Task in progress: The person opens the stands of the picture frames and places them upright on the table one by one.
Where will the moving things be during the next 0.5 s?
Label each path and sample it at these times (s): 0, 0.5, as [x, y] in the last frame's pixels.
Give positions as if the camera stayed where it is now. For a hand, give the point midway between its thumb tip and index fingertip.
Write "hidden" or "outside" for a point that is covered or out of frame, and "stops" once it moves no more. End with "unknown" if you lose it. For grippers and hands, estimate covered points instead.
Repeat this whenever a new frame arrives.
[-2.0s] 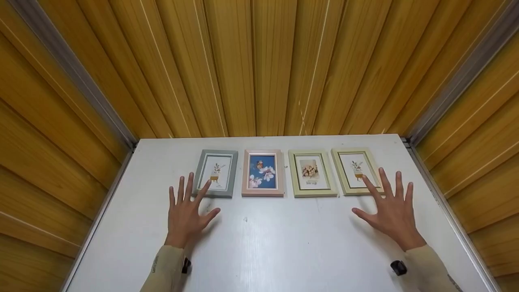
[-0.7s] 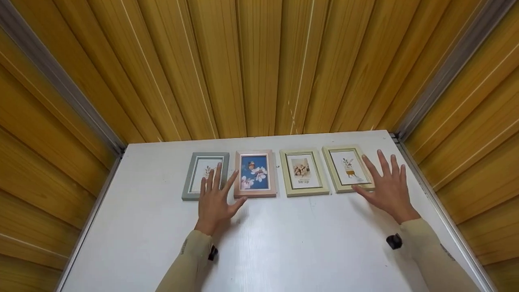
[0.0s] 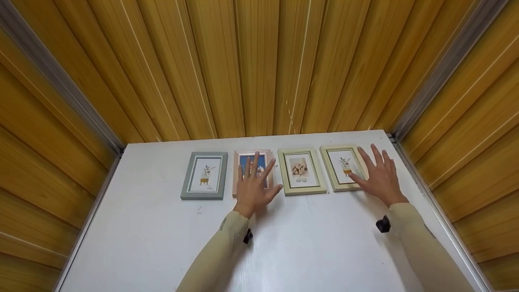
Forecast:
left hand: [283, 176] [306, 166]

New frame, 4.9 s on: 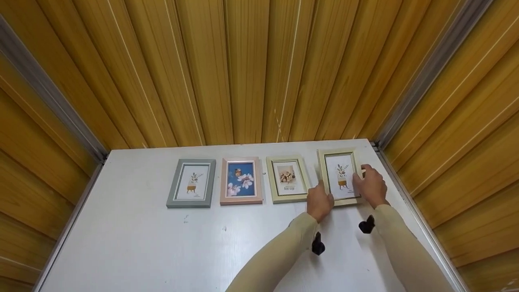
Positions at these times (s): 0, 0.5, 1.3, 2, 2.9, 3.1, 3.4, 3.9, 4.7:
pale green picture frame with potted plant print: [341, 176] [341, 171] [342, 171] [344, 165] [344, 168] [344, 168] [343, 168] [342, 169] [339, 166]
right hand: [362, 173] [363, 168] [364, 169] [363, 163] [357, 165] [357, 165] [356, 164] [355, 166] [348, 135]

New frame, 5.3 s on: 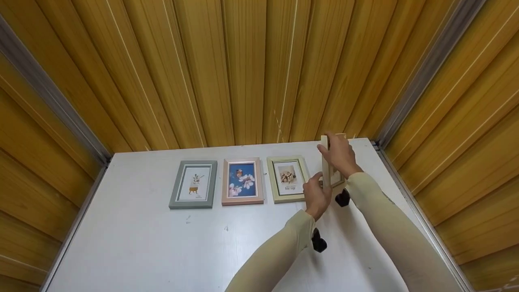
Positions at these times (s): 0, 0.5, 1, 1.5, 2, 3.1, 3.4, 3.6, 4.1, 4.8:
left hand: [334, 181] [333, 182] [338, 179] [342, 180] [341, 181] [319, 174] [318, 174] [322, 170] [343, 167] [336, 174]
right hand: [326, 143] [327, 142] [332, 137] [337, 136] [335, 138] [342, 139] [341, 139] [341, 137] [336, 134] [327, 139]

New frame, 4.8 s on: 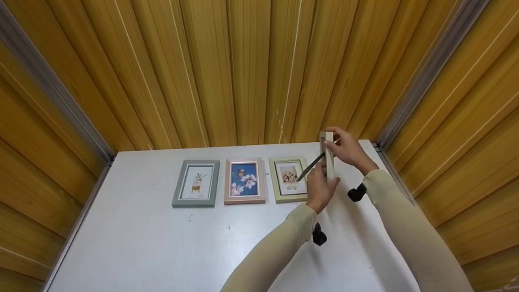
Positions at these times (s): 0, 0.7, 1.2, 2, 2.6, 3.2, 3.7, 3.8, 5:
pale green picture frame with potted plant print: [328, 157] [327, 159] [327, 159] [335, 160] [338, 163] [343, 164] stops
right hand: [329, 139] [326, 141] [329, 139] [356, 144] [355, 151] [363, 151] [363, 151] [363, 152] [363, 157]

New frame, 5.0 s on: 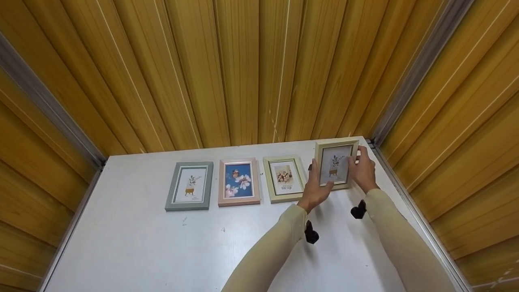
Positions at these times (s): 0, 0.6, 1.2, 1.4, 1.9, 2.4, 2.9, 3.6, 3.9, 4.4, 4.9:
left hand: [327, 172] [326, 175] [328, 174] [328, 173] [328, 175] [327, 177] [326, 176] [326, 174] [326, 173] [322, 171] [305, 168]
right hand: [357, 154] [355, 154] [356, 154] [356, 152] [355, 153] [354, 154] [355, 154] [354, 154] [355, 153] [358, 145] [350, 136]

